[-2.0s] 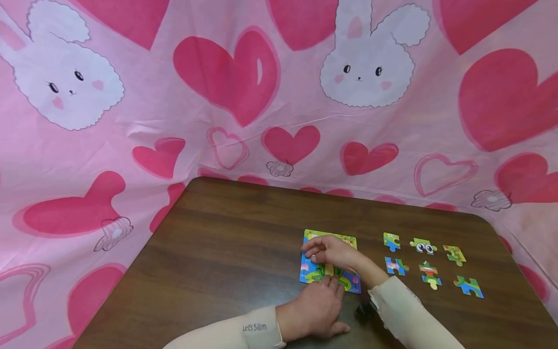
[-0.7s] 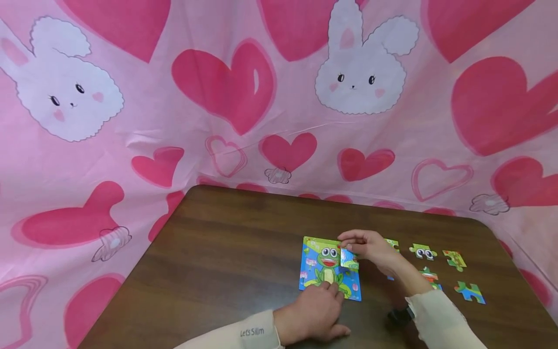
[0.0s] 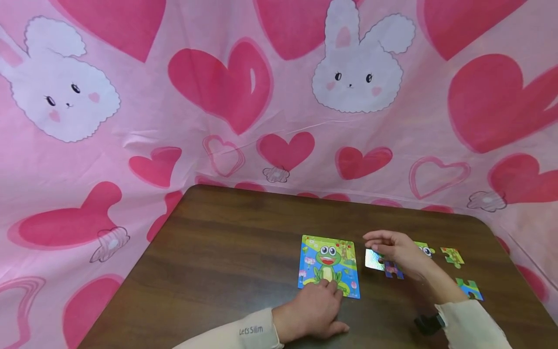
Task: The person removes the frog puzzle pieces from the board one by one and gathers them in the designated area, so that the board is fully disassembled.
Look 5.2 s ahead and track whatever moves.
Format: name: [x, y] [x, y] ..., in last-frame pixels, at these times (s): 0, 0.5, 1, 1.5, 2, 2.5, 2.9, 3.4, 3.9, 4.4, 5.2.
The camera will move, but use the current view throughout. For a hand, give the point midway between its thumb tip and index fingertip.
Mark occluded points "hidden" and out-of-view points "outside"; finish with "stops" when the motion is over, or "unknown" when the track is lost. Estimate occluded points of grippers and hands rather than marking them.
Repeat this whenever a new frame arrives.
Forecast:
blue corner puzzle piece with pink lotus and lily pad edge: [374, 260] [394, 270] [400, 283] [401, 294] [400, 303] [396, 303] stops
right hand: [369, 244] [391, 252] [396, 265] [395, 277] [395, 289] [394, 289] [390, 279] [372, 263] [350, 254] [333, 254] [319, 261]

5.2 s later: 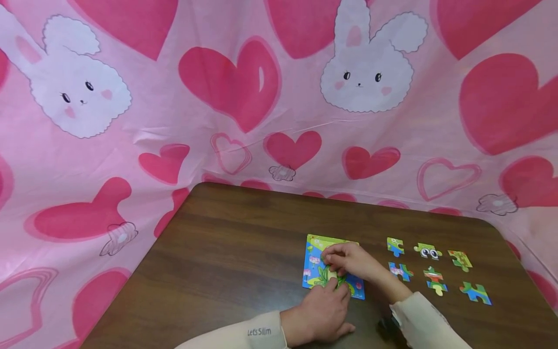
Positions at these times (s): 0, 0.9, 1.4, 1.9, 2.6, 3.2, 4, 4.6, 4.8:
green puzzle piece with frog belly and legs: [332, 275] [331, 277] [332, 272] [351, 262] [382, 266] [415, 283] [446, 313] [447, 318] [450, 319]
right hand: [324, 260] [324, 271] [326, 262] [343, 250] [374, 253] [409, 269] [441, 298] [446, 303] [445, 298]

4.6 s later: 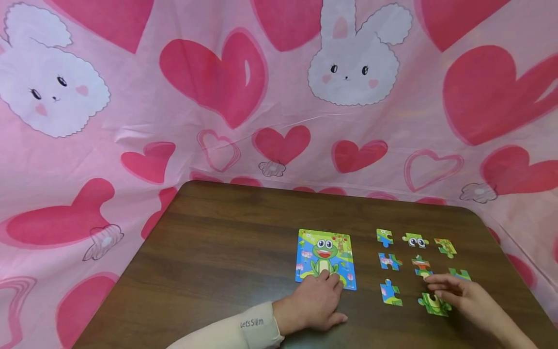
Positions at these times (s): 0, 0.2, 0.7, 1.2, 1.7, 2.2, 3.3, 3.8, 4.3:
left hand: [344, 308] [344, 308] [344, 308] [343, 294] [324, 267] unknown
right hand: [434, 290] [432, 285] [403, 268] [371, 257] [344, 255] [331, 257] [331, 261] [334, 269] [339, 265]

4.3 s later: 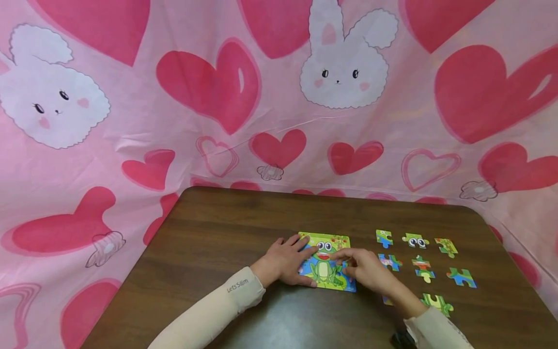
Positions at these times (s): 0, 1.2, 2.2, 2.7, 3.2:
blue corner puzzle piece with lily pad and small flower: [347, 274] [390, 262] [480, 301] [482, 311] [480, 313]
right hand: [337, 266] [384, 256] [469, 283] [475, 294] [477, 292]

